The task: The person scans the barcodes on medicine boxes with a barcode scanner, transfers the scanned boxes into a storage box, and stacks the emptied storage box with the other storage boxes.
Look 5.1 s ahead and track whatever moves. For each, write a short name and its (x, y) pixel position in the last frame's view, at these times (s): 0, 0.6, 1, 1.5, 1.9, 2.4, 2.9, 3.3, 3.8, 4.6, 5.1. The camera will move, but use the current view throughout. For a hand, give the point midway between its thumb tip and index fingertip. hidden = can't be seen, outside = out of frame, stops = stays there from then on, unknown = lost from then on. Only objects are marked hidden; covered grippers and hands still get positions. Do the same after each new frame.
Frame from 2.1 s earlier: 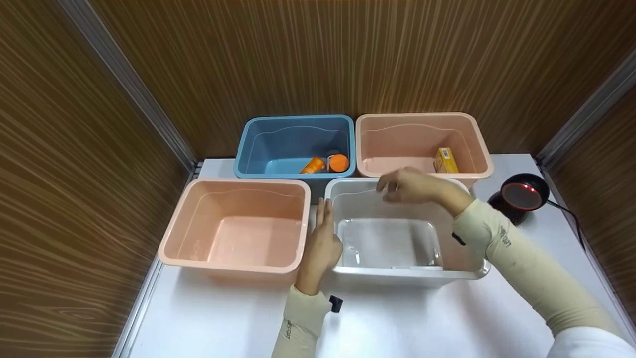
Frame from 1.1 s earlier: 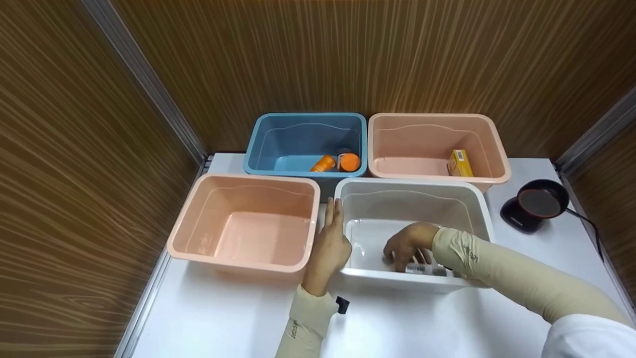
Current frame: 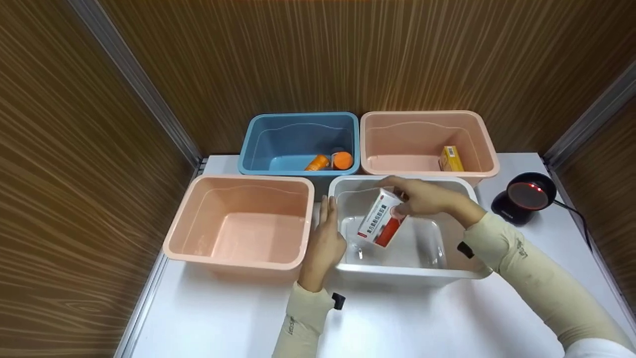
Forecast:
red and white medicine box: (383, 219) (417, 181) (426, 177) (454, 163) (509, 160) (547, 196) (520, 238) (529, 229) (521, 244) (525, 231) (528, 237)
right hand: (390, 199) (424, 150) (436, 162) (473, 159) (533, 158) (575, 186) (542, 226) (553, 220) (543, 231) (558, 227) (554, 229)

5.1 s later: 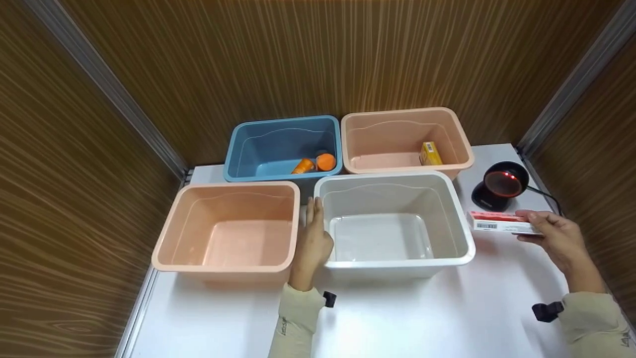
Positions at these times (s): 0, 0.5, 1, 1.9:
red and white medicine box: (505, 223) (516, 215) (518, 207) hidden
right hand: (528, 213) (541, 210) (550, 203) unknown

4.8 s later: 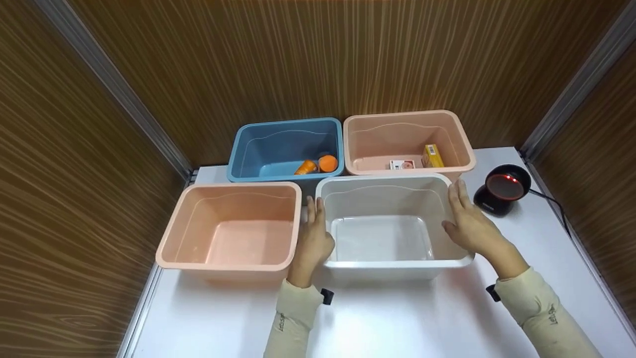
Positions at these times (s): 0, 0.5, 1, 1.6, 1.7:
right hand: (452, 201) (458, 204) (463, 206) (477, 202) unknown

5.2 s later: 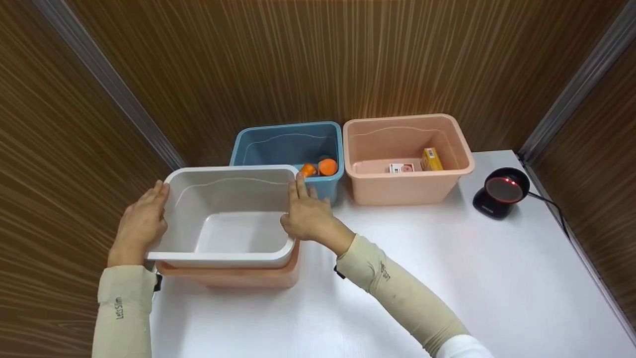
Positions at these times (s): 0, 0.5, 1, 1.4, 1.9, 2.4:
white plastic storage box: (228, 216) (231, 225) (234, 229) (235, 231) (234, 230) hidden
left hand: (172, 195) (180, 207) stops
right hand: (294, 194) (295, 204) (296, 208) stops

